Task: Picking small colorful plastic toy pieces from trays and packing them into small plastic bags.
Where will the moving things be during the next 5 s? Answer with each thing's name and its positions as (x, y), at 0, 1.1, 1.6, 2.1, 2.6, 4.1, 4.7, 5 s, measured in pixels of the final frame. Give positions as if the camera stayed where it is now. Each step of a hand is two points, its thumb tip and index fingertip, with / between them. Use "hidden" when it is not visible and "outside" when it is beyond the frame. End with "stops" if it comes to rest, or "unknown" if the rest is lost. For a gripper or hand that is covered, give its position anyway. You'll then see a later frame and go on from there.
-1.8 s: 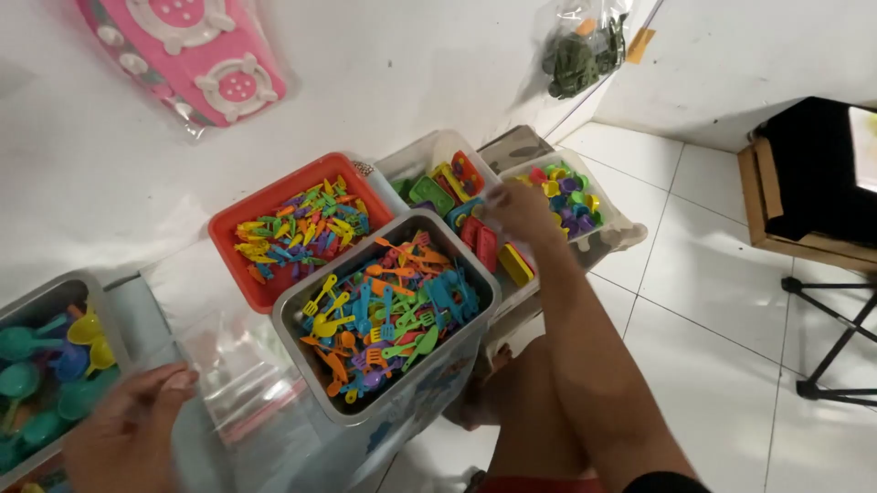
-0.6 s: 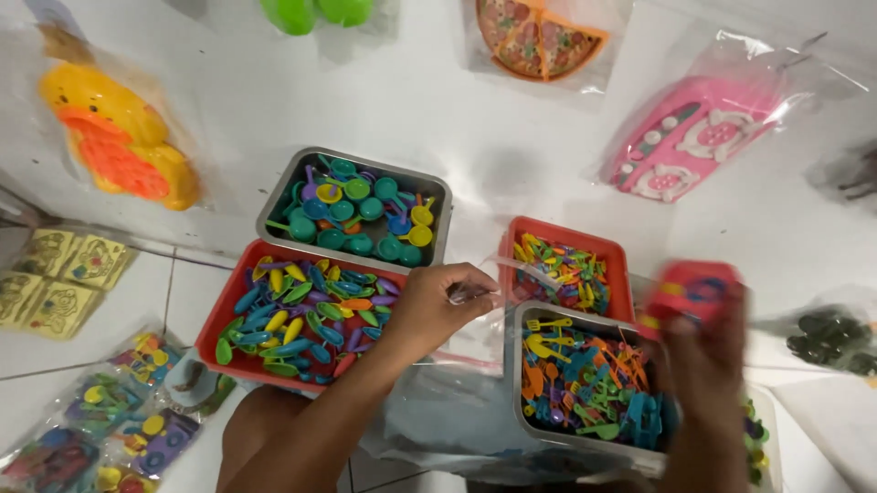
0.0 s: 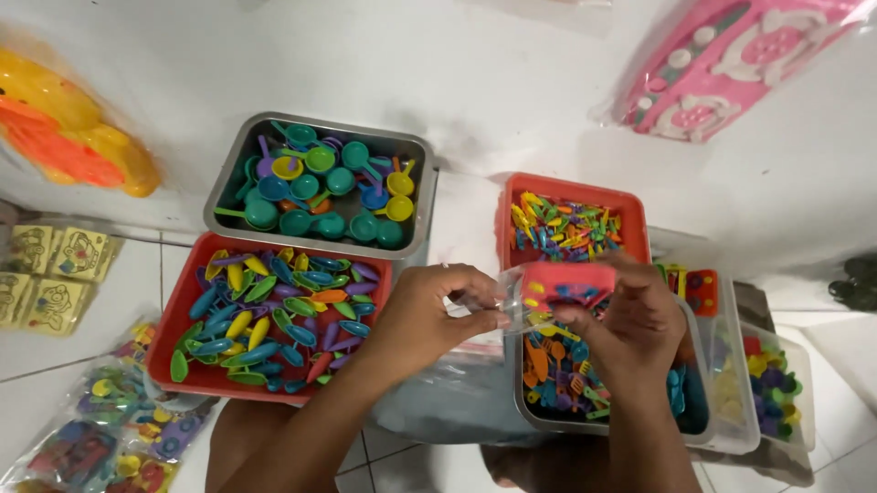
red toy stove with blue burners: (567, 286) (545, 285) (538, 296) (524, 294) (513, 300) (496, 307) (487, 302) (487, 304)
small clear plastic bag: (491, 318) (490, 323) (491, 322) (495, 307) (499, 294) (491, 301) stops
left hand: (498, 325)/(497, 305) (500, 320)/(501, 298) (504, 316)/(502, 308) (498, 310)/(498, 311) (500, 303)/(483, 316) (495, 305)/(497, 291) (494, 300)/(496, 285) (507, 335)/(502, 276)
right hand: (557, 305)/(594, 267) (540, 308)/(584, 255) (533, 309)/(557, 265) (520, 309)/(531, 267) (498, 321)/(506, 270) (524, 304)/(524, 285) (515, 310)/(519, 297) (521, 313)/(529, 301)

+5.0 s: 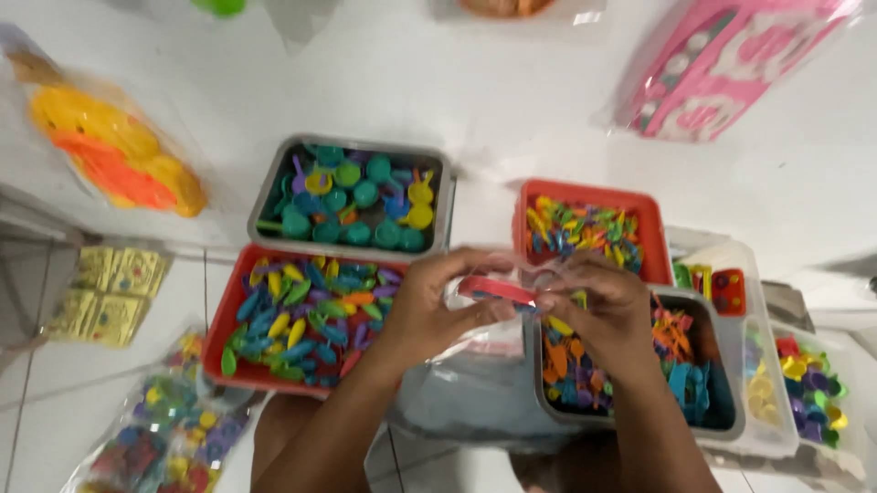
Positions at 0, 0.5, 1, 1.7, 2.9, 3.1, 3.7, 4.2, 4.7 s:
red toy stove with blue burners: (499, 292) (508, 290) (508, 282) (505, 282) (501, 298) (510, 281) (522, 267) (516, 263) (519, 277)
small clear plastic bag: (502, 286) (510, 277) (521, 265) (533, 255) (530, 272) (554, 249) (574, 222) (563, 215) (565, 224)
left hand: (519, 320)/(513, 266) (505, 294)/(506, 274) (506, 288)/(509, 266) (517, 310)/(512, 243) (506, 283)/(509, 266) (522, 313)/(515, 236) (503, 289)/(504, 246) (498, 286)/(493, 250) (499, 285)/(494, 257)
right hand: (534, 303)/(541, 291) (541, 296)/(541, 285) (543, 295)/(547, 275) (531, 291)/(536, 271) (516, 302)/(521, 291) (534, 283)/(540, 279) (554, 277)/(560, 249) (560, 275)/(570, 245) (570, 262)/(570, 257)

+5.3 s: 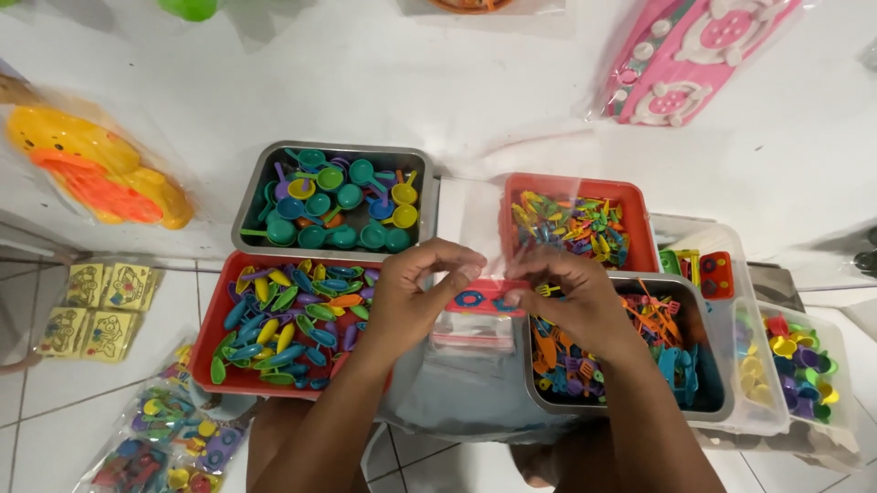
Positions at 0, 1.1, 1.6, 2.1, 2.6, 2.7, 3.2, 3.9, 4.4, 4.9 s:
red toy stove with blue burners: (485, 297) (481, 292) (485, 302) (478, 308) (475, 314) (473, 313) (499, 266) (495, 262) (489, 272) (492, 317)
small clear plastic bag: (518, 226) (522, 204) (514, 242) (510, 232) (508, 234) (508, 233) (551, 238) (551, 233) (536, 240) (555, 241)
left hand: (475, 274)/(480, 258) (481, 288)/(485, 274) (481, 282)/(485, 268) (482, 288)/(481, 249) (482, 283)/(482, 253) (485, 287)/(483, 254) (473, 282)/(467, 243) (490, 298)/(482, 261) (495, 317)/(489, 256) (484, 337)/(484, 287)
right hand: (508, 296)/(506, 275) (513, 285)/(522, 280) (513, 295)/(515, 294) (504, 305)/(504, 289) (504, 311)/(505, 300) (500, 316)/(503, 301) (534, 284)/(547, 271) (533, 279)/(546, 261) (541, 289)/(541, 264) (553, 285)/(546, 269)

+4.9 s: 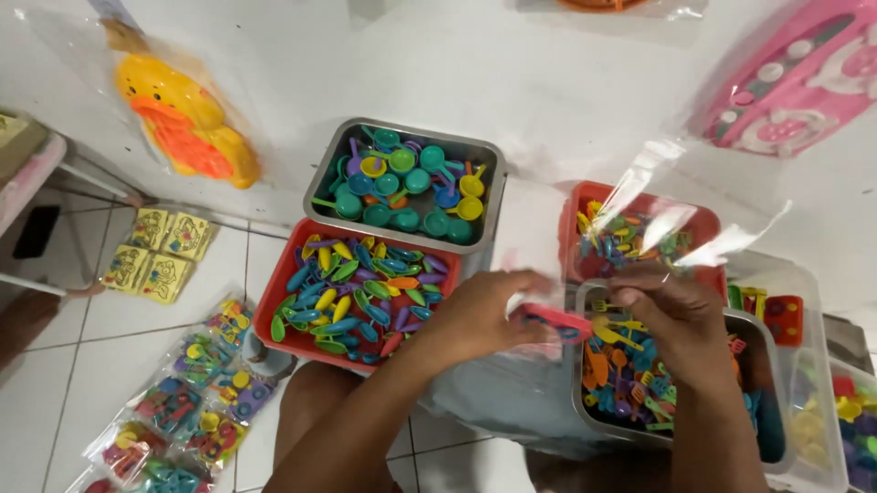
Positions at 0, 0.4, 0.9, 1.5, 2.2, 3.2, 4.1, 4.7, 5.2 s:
red toy stove with blue burners: (554, 322) (546, 328) (530, 338) (523, 348) (514, 335) (500, 337) (489, 335) (504, 326) (513, 333)
small clear plastic bag: (633, 253) (561, 270) (547, 302) (540, 294) (534, 284) (523, 287) (516, 282) (522, 279) (536, 289)
small blue toy utensil: hidden hidden hidden hidden hidden (691, 264) (573, 262) hidden hidden
left hand: (546, 341)/(550, 290) (553, 292)/(564, 285) (530, 286)/(540, 267) (527, 270)/(537, 257) (528, 265)/(537, 244) (544, 267)/(562, 254) (542, 285)/(554, 261) (518, 254)/(531, 238) (529, 263)/(540, 248)
right hand: (622, 299)/(618, 281) (559, 306)/(558, 298) (559, 309)/(560, 299) (587, 335)/(587, 307) (616, 254)/(615, 237) (699, 281)/(696, 251) (609, 284)/(586, 244) (661, 255)/(676, 228) (637, 344)/(643, 328)

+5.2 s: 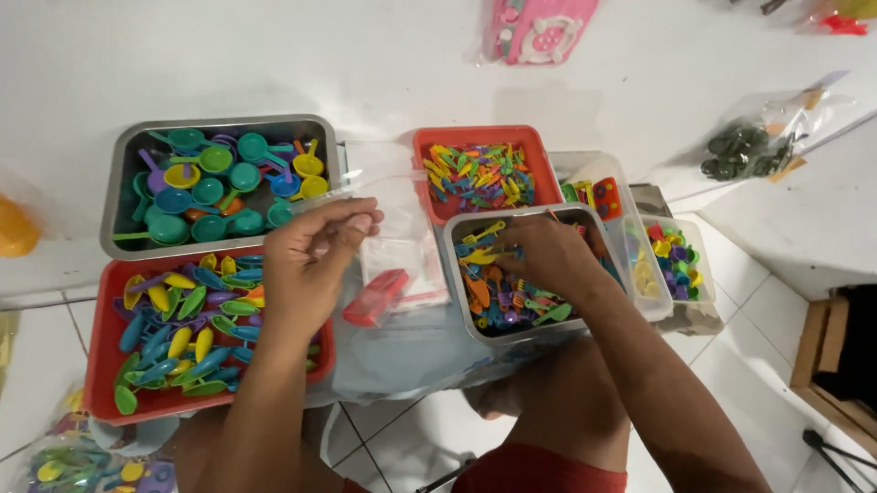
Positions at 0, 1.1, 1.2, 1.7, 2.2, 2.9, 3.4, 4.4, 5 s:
red toy stove with blue burners: (375, 297) (358, 305) (363, 306) (388, 298) (396, 300) (395, 304) (394, 300) (363, 335) (348, 334)
small clear plastic bag: (384, 246) (376, 253) (378, 249) (394, 258) (400, 263) (399, 264) (400, 257) (392, 256) (373, 260)
orange toy utensil set: hidden (499, 222) (476, 222) (422, 213) (428, 227) (432, 232) (468, 225) (522, 197) (426, 180)
left hand: (368, 223)/(373, 206) (367, 221)/(383, 199) (368, 222)/(386, 203) (401, 230)/(397, 202) (412, 236)/(398, 204) (413, 241)/(407, 218) (387, 223)/(394, 204) (392, 231)/(395, 200) (388, 244)/(389, 204)
right hand: (500, 264)/(501, 249) (516, 238)/(504, 187) (492, 231)/(492, 162) (423, 241)/(440, 171) (428, 244)/(426, 220) (432, 240)/(429, 205) (459, 226)/(454, 216) (501, 210)/(525, 159) (404, 175)/(398, 154)

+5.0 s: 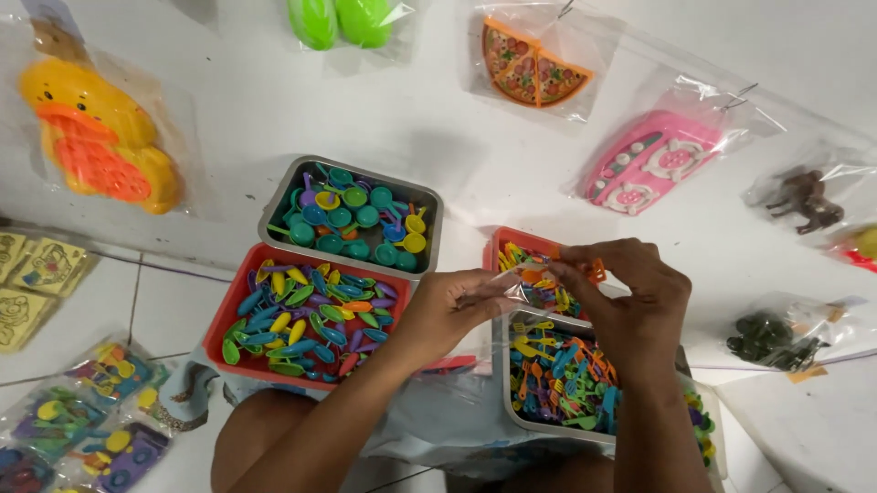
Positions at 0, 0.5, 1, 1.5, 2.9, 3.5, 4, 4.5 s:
red toy stove with blue burners: (445, 364) (445, 365) (458, 347) (454, 360) (456, 355) stops
orange toy utensil set: (570, 273) (551, 272) (518, 272) (517, 289) (547, 275) (556, 286) (547, 284) (542, 286)
left hand: (505, 307)/(514, 279) (503, 303)/(509, 277) (500, 296)/(500, 281) (507, 309)/(507, 295) (503, 330)/(512, 297) (507, 331)/(508, 309) (515, 344)/(525, 283) (514, 342)/(523, 284)
right hand: (553, 264)/(559, 250) (521, 270)/(532, 258) (533, 271)/(542, 252) (526, 300)/(520, 265) (572, 279)/(567, 261) (571, 292)/(571, 268) (563, 288)/(564, 267) (558, 288)/(553, 266)

